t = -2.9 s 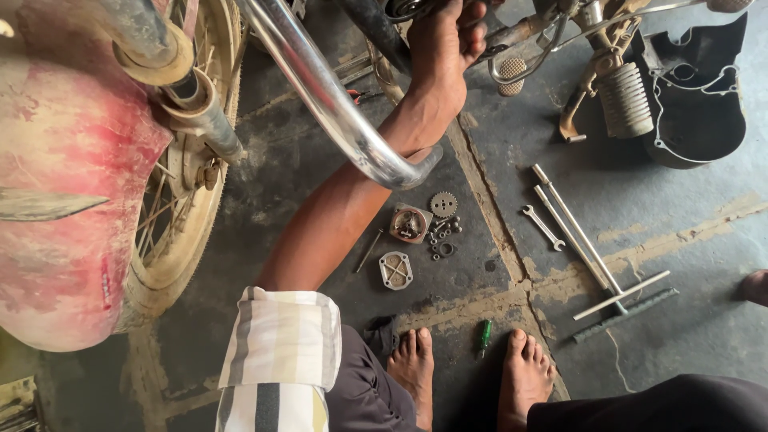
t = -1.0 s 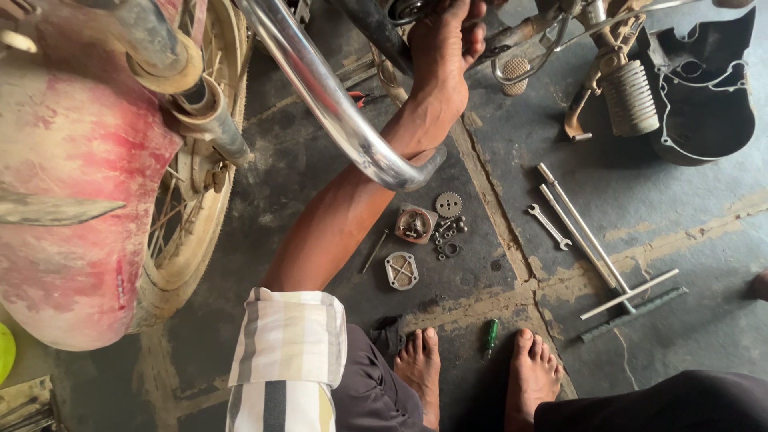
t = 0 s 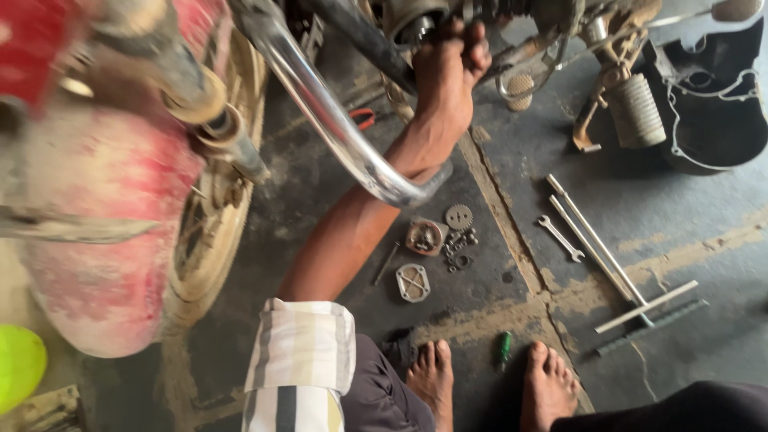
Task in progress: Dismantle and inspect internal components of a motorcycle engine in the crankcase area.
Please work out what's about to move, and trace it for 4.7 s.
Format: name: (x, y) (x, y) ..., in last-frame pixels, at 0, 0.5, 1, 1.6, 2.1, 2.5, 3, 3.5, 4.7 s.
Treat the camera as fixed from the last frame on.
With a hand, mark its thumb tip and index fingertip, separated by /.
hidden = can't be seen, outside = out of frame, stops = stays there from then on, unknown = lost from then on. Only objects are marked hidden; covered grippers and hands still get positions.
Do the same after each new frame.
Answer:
left hand: (463, 27)/(464, 20) (456, 15)/(457, 26) (472, 26)/(463, 23) (470, 18)/(465, 22) (464, 18)/(470, 34) (467, 19)/(472, 33) stops
right hand: (538, 363)/(547, 346) (542, 362)/(552, 356) (541, 360)/(546, 345) (540, 347)/(553, 348) stops

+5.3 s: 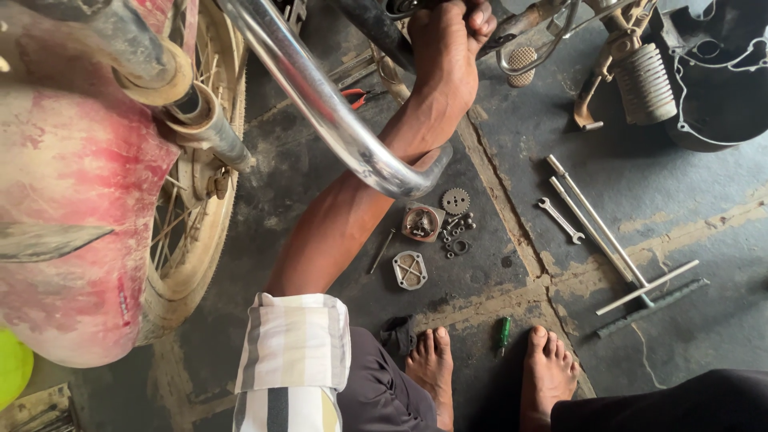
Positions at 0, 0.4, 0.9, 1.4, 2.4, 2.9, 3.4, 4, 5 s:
left hand: outside/(463, 3) outside/(465, 2) outside outside outside outside outside outside outside

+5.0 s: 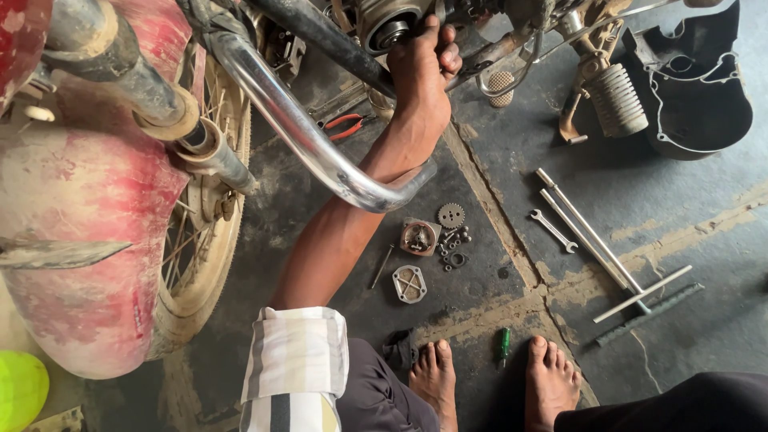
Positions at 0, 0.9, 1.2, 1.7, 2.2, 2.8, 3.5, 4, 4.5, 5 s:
left hand: (435, 17)/(437, 19) (434, 8)/(440, 20) (439, 5)/(442, 21) (436, 1)/(438, 21) (431, 7)/(436, 15) (430, 4)/(435, 20) (434, 7)/(438, 20) (432, 10)/(438, 21) stops

